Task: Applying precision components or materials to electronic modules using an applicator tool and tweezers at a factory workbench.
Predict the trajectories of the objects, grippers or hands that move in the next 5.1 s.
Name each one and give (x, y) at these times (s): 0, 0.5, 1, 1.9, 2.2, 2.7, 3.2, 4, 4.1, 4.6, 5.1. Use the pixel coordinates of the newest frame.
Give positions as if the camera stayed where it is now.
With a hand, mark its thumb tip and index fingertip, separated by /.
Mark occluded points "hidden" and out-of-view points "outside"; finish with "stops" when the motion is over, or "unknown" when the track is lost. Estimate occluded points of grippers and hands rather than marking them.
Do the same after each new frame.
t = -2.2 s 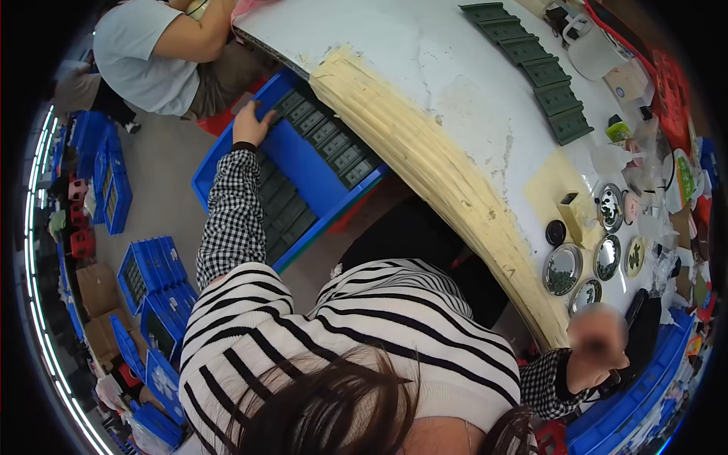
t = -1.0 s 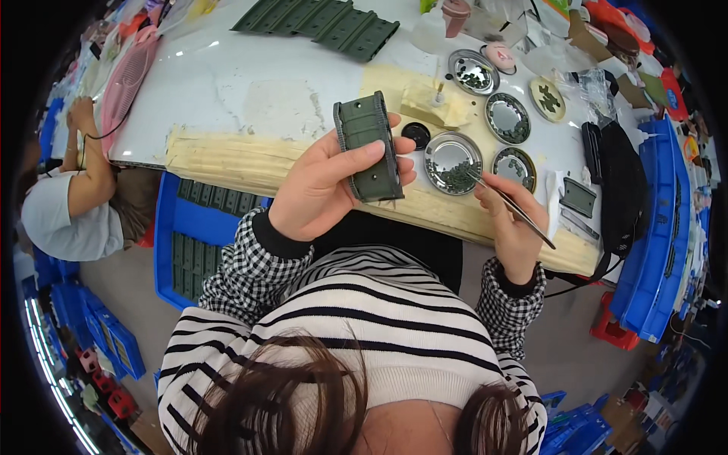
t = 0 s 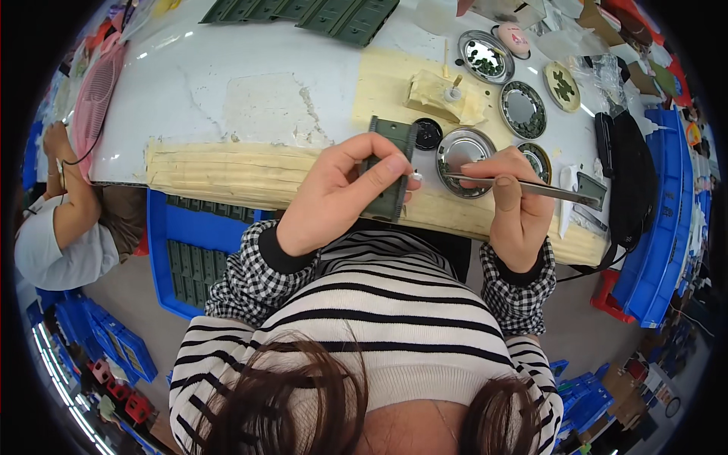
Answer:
green toy tank chassis: (388, 168) (391, 181) (390, 183) (347, 149) (342, 158) (344, 156) (352, 154) (353, 156) (354, 156) (353, 156) (358, 159)
metal tweezers: (528, 188) (471, 205) (447, 247) (517, 169) (497, 158) (498, 159) (493, 206) (482, 213) (480, 213) (475, 220) (473, 249)
left hand: (396, 157)/(402, 172) (389, 147)/(404, 173) (380, 145)/(394, 171) (355, 160)/(346, 97) (346, 159)/(358, 117) (343, 148)/(356, 118) (344, 141)/(362, 119) (348, 143)/(364, 122) (349, 142)/(363, 123) (349, 146)/(365, 124) (349, 148)/(371, 119)
right hand: (490, 172)/(469, 170) (443, 203)/(432, 175) (402, 233)/(399, 189) (484, 146)/(466, 141) (463, 140)/(453, 134) (468, 139)/(455, 133) (462, 185)/(432, 172) (441, 188)/(421, 172) (438, 188)/(419, 172) (430, 193)/(417, 176) (418, 237)/(418, 198)

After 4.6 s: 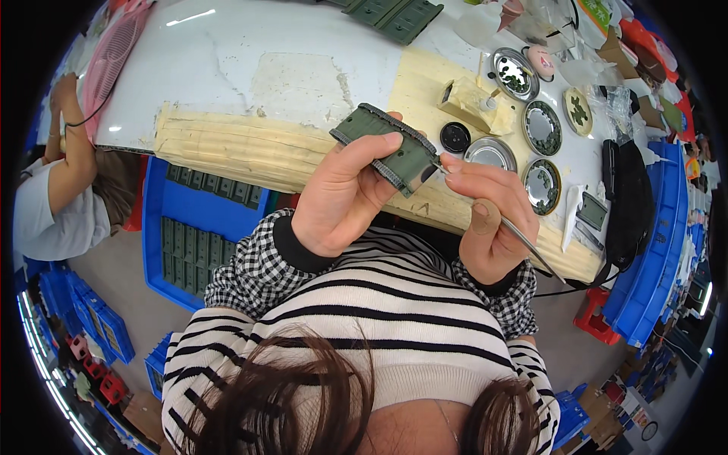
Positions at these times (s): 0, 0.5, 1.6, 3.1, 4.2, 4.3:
green toy tank chassis: (386, 148) (394, 151) (404, 140) (414, 143) (388, 79) (390, 84)
metal tweezers: (503, 222) (504, 247) (506, 257) (519, 253) (552, 231) (551, 226)
left hand: (386, 137)/(400, 119) (390, 139)/(410, 114) (403, 131)/(428, 102) (408, 130)/(434, 107) (319, 57)/(405, 80) (328, 63)/(402, 75)
right hand: (463, 193)/(454, 175) (452, 232)/(459, 194) (449, 259)/(467, 204) (468, 239)/(481, 201) (542, 218)/(513, 184) (540, 206)/(516, 179)

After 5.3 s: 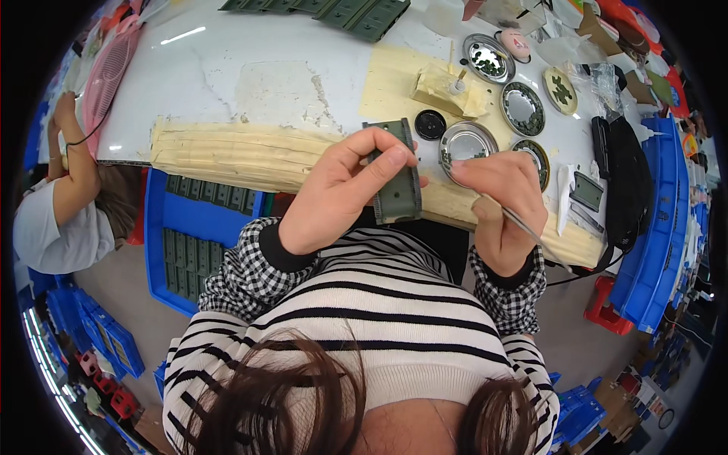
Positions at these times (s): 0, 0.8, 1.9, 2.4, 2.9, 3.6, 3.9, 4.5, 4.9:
green toy tank chassis: (391, 171) (408, 181) (379, 140) (372, 124) (384, 119) (385, 119) (383, 119) (386, 119) (402, 169)
metal tweezers: (510, 214) (489, 209) (513, 157) (500, 152) (489, 201) (480, 204) (479, 210) (514, 197) (455, 184)
left hand: (397, 153)/(409, 162) (395, 136)/(421, 154) (367, 132)/(378, 86) (361, 122)/(365, 73) (370, 115)/(371, 73) (372, 116)/(369, 72) (371, 116)/(371, 70) (361, 105)/(377, 72) (366, 124)/(411, 140)
right hand: (458, 194)/(461, 172) (443, 193)/(439, 163) (480, 135)/(464, 132) (467, 131)/(457, 129) (445, 177)/(427, 163) (433, 178)/(424, 161) (430, 181)/(423, 162) (497, 187)/(476, 145) (415, 177)/(416, 141)

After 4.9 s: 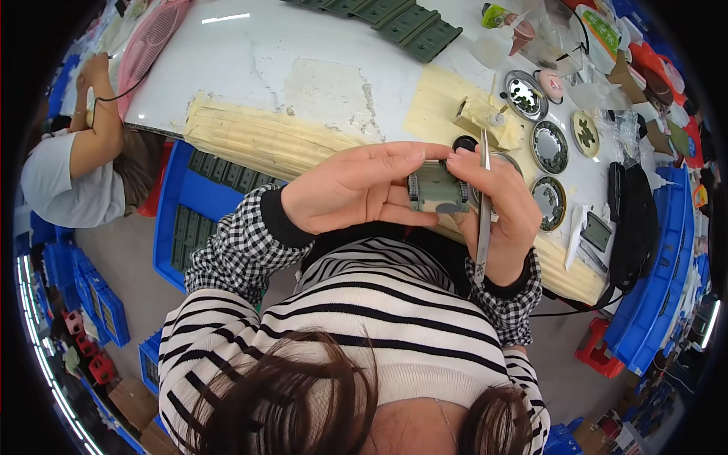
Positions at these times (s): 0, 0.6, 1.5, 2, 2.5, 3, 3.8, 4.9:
metal tweezers: (485, 207) (490, 215) (503, 216) (520, 261) (513, 255) (510, 254) (510, 253) hidden
left hand: (415, 140)/(448, 161) (415, 149)/(436, 201) (437, 203)/(461, 149) (389, 184)/(444, 157) (386, 187)/(440, 160) (389, 188)/(439, 161) (387, 188)/(437, 162) (432, 203)/(452, 185)
right hand: (448, 195)/(457, 163) (446, 192)/(465, 165) (453, 213)/(475, 169) (479, 257)/(501, 217) (483, 236)/(490, 209) (472, 240)/(489, 206) (479, 224)/(484, 208) unknown

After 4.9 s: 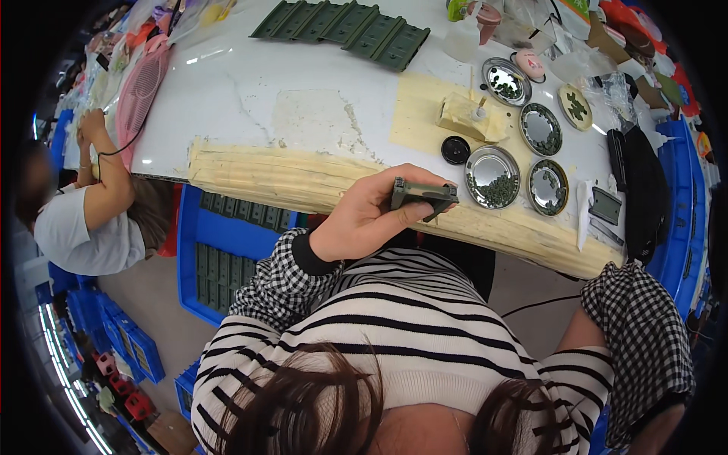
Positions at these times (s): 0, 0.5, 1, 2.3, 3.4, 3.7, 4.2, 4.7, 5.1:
green toy tank chassis: (423, 197) (413, 200) (394, 189) (419, 189) (417, 194) (424, 196) (423, 200) (431, 197) (430, 201)
metal tweezers: hidden hidden hidden (503, 220) (499, 218) (486, 228) (479, 249) (514, 243) (505, 253)
left hand: (426, 209)/(443, 188) (419, 213)/(439, 190) (408, 204)/(426, 158) (430, 191)/(450, 171) (423, 204)/(410, 134) (423, 207)/(392, 123) (432, 207)/(396, 123) (429, 207)/(403, 121) (435, 210)/(415, 129)

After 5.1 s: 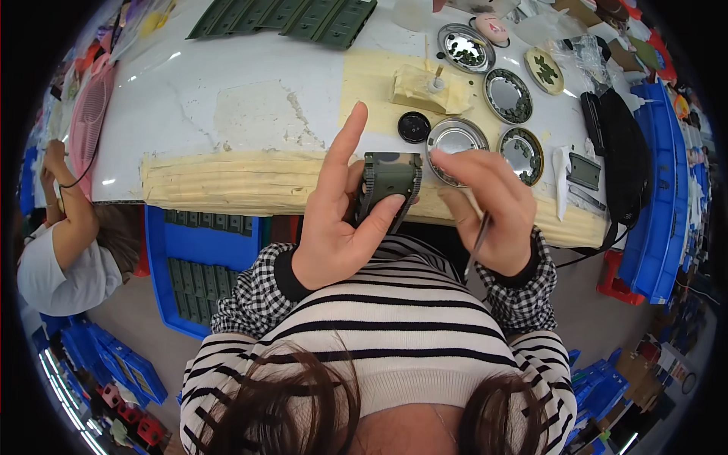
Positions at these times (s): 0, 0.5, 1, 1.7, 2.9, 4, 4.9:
green toy tank chassis: (388, 190) (378, 194) (412, 209) (359, 167) (387, 183) (372, 202) (372, 205)
metal tweezers: (479, 239) (529, 154) (464, 236) (464, 227) (426, 243) (564, 179) (544, 148)
thin glue applicator stick: (438, 73) (438, 73) (438, 73) (438, 73) (438, 73) (464, 105) (448, 104)
left hand: (395, 198)/(362, 111) (386, 188)/(378, 123) (415, 175)/(442, 184) (393, 190)/(386, 183) (381, 204)/(388, 121) (351, 152)/(401, 134) (349, 152)/(400, 134)
right hand: (446, 186)/(440, 152) (529, 155)/(528, 143) (434, 181)/(443, 169) (414, 190)/(407, 171) (410, 178)/(405, 155) (486, 98)/(479, 85) (479, 92)/(466, 82)

